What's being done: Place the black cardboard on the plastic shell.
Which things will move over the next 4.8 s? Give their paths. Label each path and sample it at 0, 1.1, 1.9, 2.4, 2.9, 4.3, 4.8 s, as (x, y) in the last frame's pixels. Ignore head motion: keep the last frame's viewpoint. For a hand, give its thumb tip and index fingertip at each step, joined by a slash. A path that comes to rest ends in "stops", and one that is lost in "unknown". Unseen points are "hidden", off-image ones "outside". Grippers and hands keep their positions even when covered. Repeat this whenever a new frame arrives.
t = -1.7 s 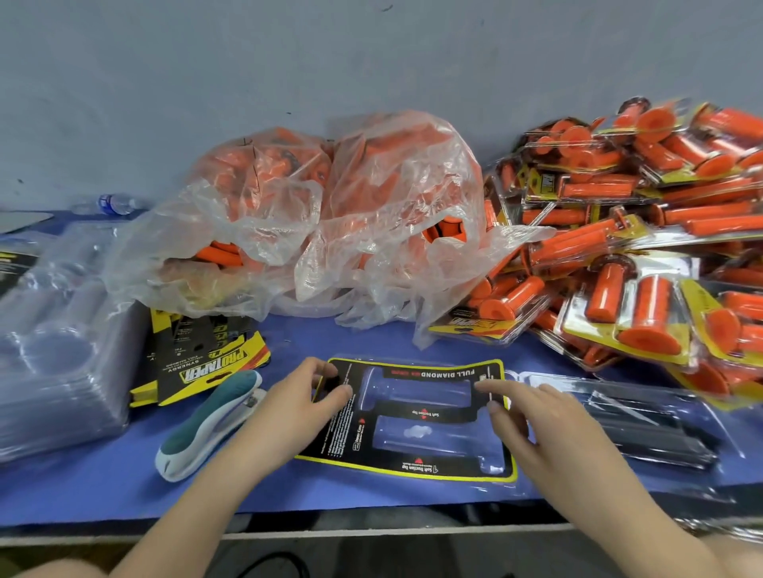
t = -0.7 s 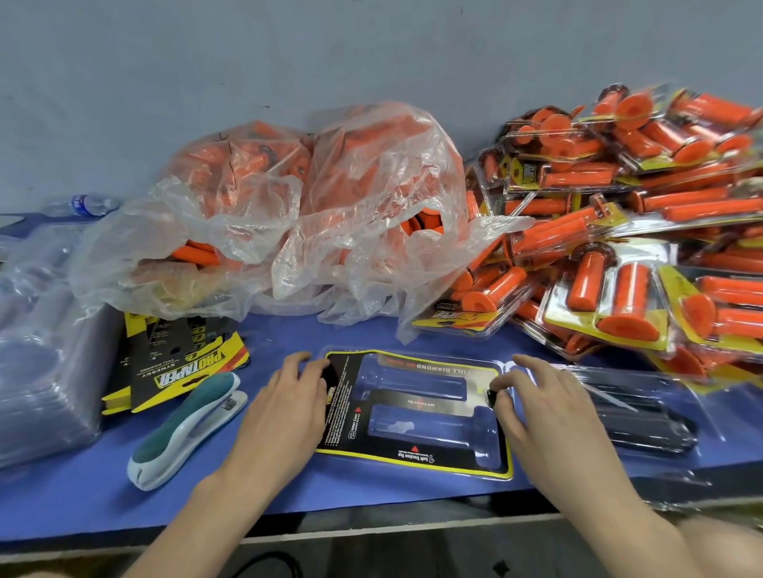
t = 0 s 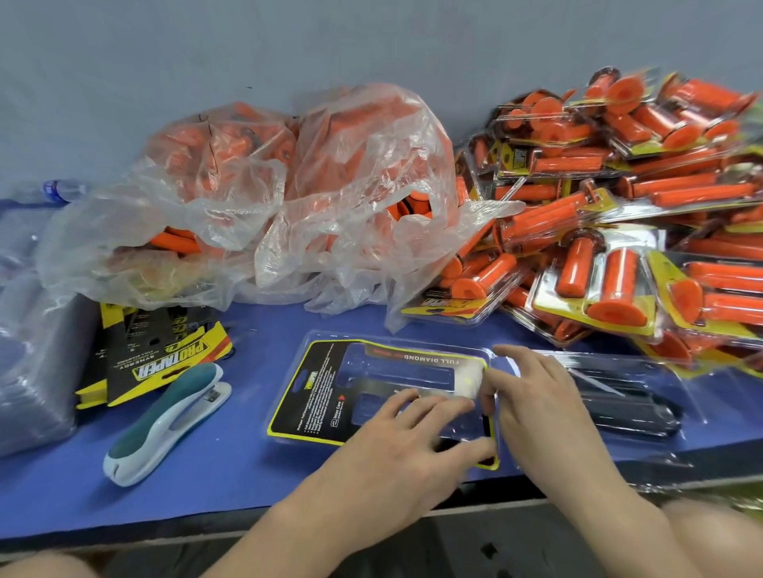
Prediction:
black and yellow cardboard insert: (384, 398) (386, 388) (367, 395) (391, 395) (400, 397) (397, 392) (372, 380)
clear plastic clamshell with hinged lid: (489, 403) (491, 396) (482, 401) (490, 400) (491, 403) (488, 396) (456, 385)
left hand: (454, 466)/(480, 443) (415, 451)/(433, 451) (383, 465)/(381, 411) (408, 468)/(402, 405) (353, 451)/(344, 360) (348, 454)/(335, 359) (176, 315)/(202, 292)
right hand: (502, 412)/(490, 415) (492, 401)/(492, 420) (507, 400)/(485, 396) (494, 392)/(480, 396) (505, 420)/(494, 435) (503, 396)/(479, 388) (463, 381)/(438, 368)

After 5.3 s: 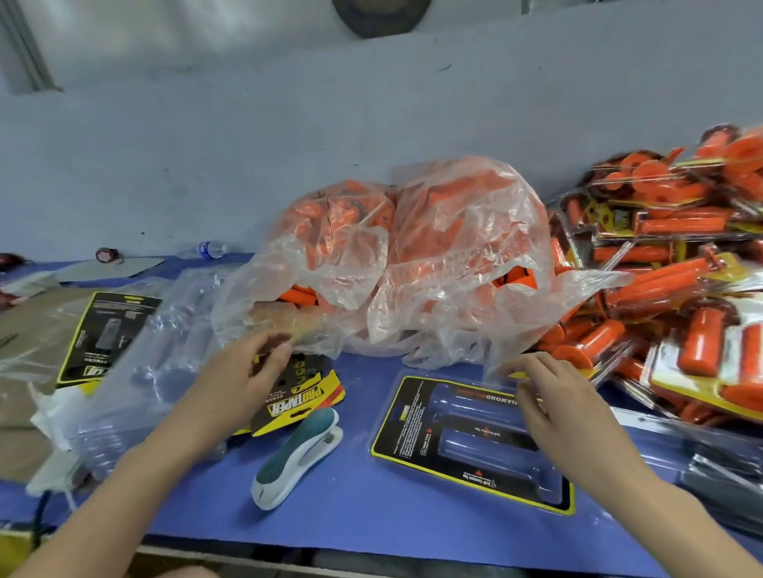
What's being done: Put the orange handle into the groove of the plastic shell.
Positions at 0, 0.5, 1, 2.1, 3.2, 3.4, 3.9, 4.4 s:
orange handle grip: hidden hidden hidden (496, 352) (474, 386) (477, 402) (479, 410) (488, 414)
left hand: (288, 347)/(296, 336) (175, 394)/(171, 363) (434, 325)/(457, 304) (474, 363)/(481, 329) (431, 368)/(425, 383) (437, 380)/(431, 397) (444, 389)/(436, 401) (424, 365)/(420, 372)
right hand: (522, 392)/(500, 381) (386, 430)/(364, 423) (517, 363)/(499, 349) (494, 365)/(498, 325) (562, 370)/(545, 360) (551, 384)/(538, 369) (538, 406)/(529, 385) (535, 400)/(522, 383)

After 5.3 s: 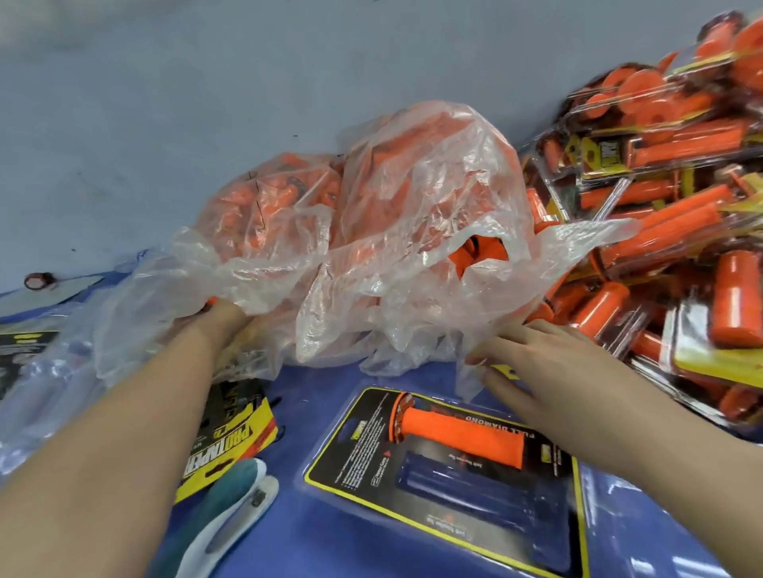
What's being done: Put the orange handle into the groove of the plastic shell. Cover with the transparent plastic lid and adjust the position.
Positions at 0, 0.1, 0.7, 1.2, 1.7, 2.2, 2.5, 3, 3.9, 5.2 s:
black and yellow cardboard insert: (453, 477) (453, 477) (453, 477) (453, 477) (453, 477) (453, 477) (453, 477) (453, 477) (453, 477) (431, 510)
clear plastic clamshell with hinged lid: (578, 507) (578, 507) (578, 507) (578, 507) (578, 507) (578, 507) (578, 507) (578, 507) (578, 507) (489, 491)
orange handle grip: hidden hidden hidden hidden hidden (403, 430) (418, 425) (434, 444) (502, 527) outside
right hand: (479, 367)/(460, 357) (483, 358)/(464, 350) (494, 342)/(481, 352) (488, 348)/(474, 354) (476, 349)/(449, 349) (440, 409)/(418, 372) (456, 393)/(441, 377) (482, 393)/(468, 388) (544, 366)/(523, 361) outside

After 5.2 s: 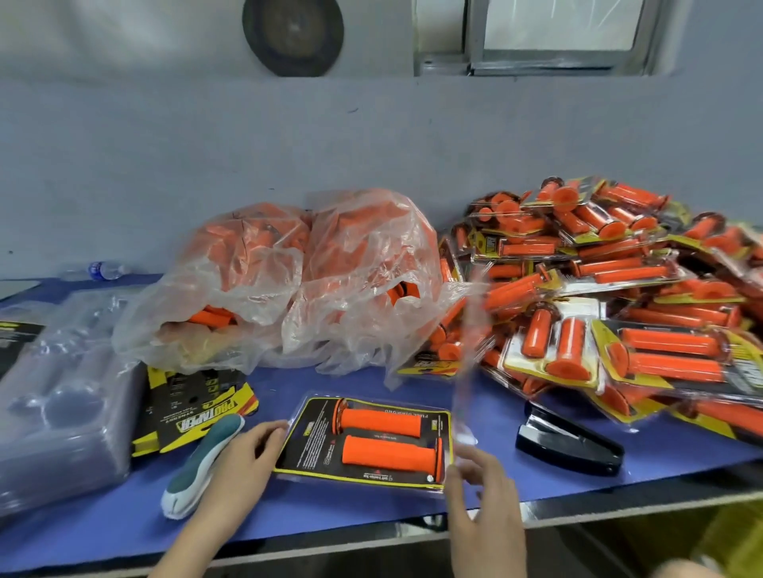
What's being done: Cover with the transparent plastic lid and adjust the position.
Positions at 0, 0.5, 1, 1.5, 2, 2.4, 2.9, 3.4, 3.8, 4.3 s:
black and yellow cardboard insert: (365, 440) (365, 434) (362, 435) (377, 432) (377, 447) (359, 456) (361, 446) (378, 451) (391, 454) (392, 439)
clear plastic clamshell with hinged lid: (399, 429) (362, 429) (361, 429) (376, 429) (380, 446) (360, 455) (362, 446) (382, 449) (394, 453) (392, 439)
orange handle grip: (378, 421) (377, 415) (378, 415) (386, 413) (375, 426) (347, 430) (343, 435) (353, 443) (368, 452) (375, 449)
orange handle grip: (391, 455) (393, 449) (392, 450) (406, 447) (409, 444) (383, 431) (372, 416) (372, 419) (386, 425) (368, 420)
left hand: (284, 431)/(292, 429) (252, 436)/(268, 421) (400, 491)/(411, 473) (343, 457)/(335, 467) (331, 512)/(325, 510) (287, 486)/(292, 485) (311, 509)/(312, 503) (357, 513)/(352, 501) (363, 497)/(363, 492) (321, 454)/(318, 461)
right hand: (443, 471)/(443, 452) (443, 499)/(434, 475) (430, 484)/(430, 481) (456, 463)/(474, 468) (392, 498)/(381, 483) (406, 489)/(397, 483) (385, 523)/(363, 504) (382, 517)/(380, 507) (404, 525)/(402, 517) (444, 478)/(438, 485)

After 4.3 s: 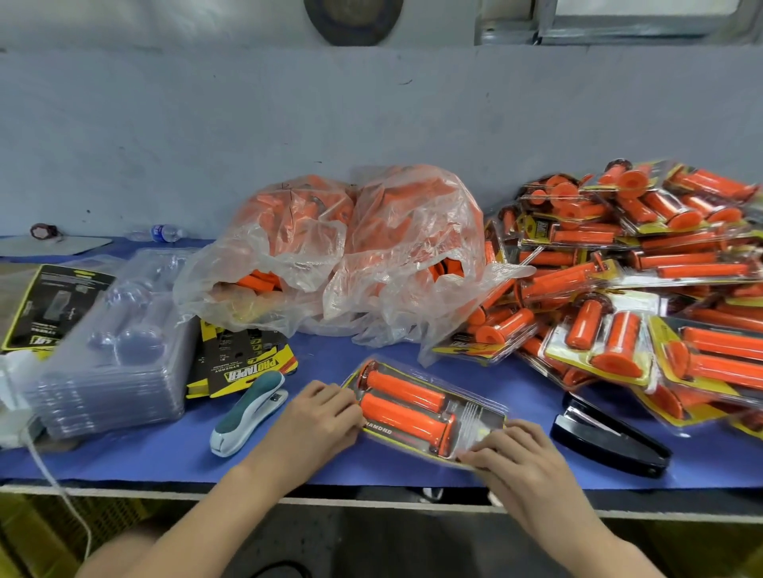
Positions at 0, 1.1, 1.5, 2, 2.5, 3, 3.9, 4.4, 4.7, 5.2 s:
black and yellow cardboard insert: (423, 412) (422, 423) (425, 424) (425, 422) (429, 421) (378, 406) (391, 428) (375, 401) (388, 405) (398, 394)
clear plastic clamshell with hinged lid: (423, 412) (422, 423) (425, 424) (425, 422) (429, 419) (381, 405) (391, 426) (375, 401) (388, 405) (398, 394)
orange handle grip: (405, 421) (422, 428) (435, 418) (437, 417) (438, 419) (375, 416) (398, 429) (395, 403) (407, 394) (410, 382)
orange handle grip: (403, 390) (388, 408) (393, 411) (392, 410) (391, 409) (357, 390) (360, 417) (364, 417) (389, 424) (405, 413)
left hand: (354, 417)/(350, 423) (352, 443)/(356, 440) (359, 451)/(363, 445) (350, 436)/(346, 429) (343, 440)/(345, 426) (298, 411)/(304, 407) (327, 455)/(322, 445) (370, 486)/(378, 474) (373, 444)/(373, 446) (378, 428)/(376, 432)
right hand: (474, 454)/(467, 460) (401, 469)/(405, 450) (389, 511)/(375, 477) (386, 481)/(381, 468) (371, 485)/(369, 468) (424, 439)/(419, 434) (408, 450)/(410, 455) (394, 496)/(399, 476) (448, 452)/(447, 452) (414, 448)/(416, 445)

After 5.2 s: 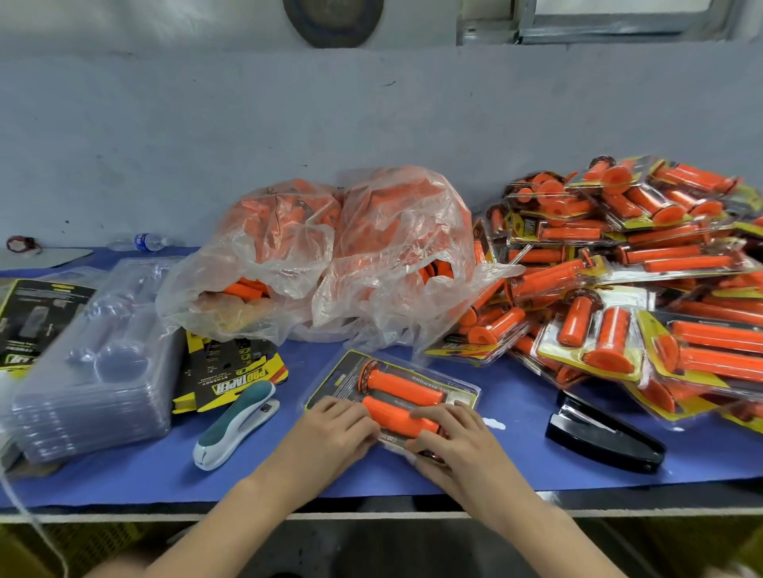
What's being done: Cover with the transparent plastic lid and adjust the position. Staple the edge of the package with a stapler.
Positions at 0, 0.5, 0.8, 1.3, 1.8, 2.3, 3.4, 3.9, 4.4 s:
black and yellow cardboard insert: (391, 400) (396, 403) (398, 402) (401, 400) (404, 403) (408, 398) (427, 417) (414, 479) (408, 457)
clear plastic clamshell with hinged lid: (391, 400) (396, 403) (398, 402) (401, 400) (404, 403) (408, 398) (427, 420) (411, 479) (408, 459)
orange handle grip: (403, 387) (407, 387) (410, 386) (413, 387) (417, 387) (418, 387) (424, 392) (396, 446) (385, 431)
orange handle grip: (399, 420) (400, 419) (403, 415) (406, 414) (406, 414) (405, 413) (464, 406) (440, 442) (424, 419)
teal and white stapler: (236, 425) (244, 416) (303, 456) (377, 461) (378, 468) (376, 471) (281, 417) (263, 410) (263, 410)
left hand: (372, 436)/(371, 440) (258, 415)/(237, 412) (326, 406)/(318, 442) (405, 410)/(403, 464) (400, 414)/(402, 468) (399, 417)/(403, 464) (308, 389)/(301, 413) (341, 375)/(332, 402) (368, 400)/(359, 421)
right hand: (410, 455)/(412, 452) (410, 463)/(408, 451) (415, 453)/(416, 446) (412, 454)/(422, 450) (409, 458)/(422, 454) (409, 469)/(403, 426) (484, 408)/(519, 383) (459, 411)/(470, 381) (440, 388)/(431, 402)

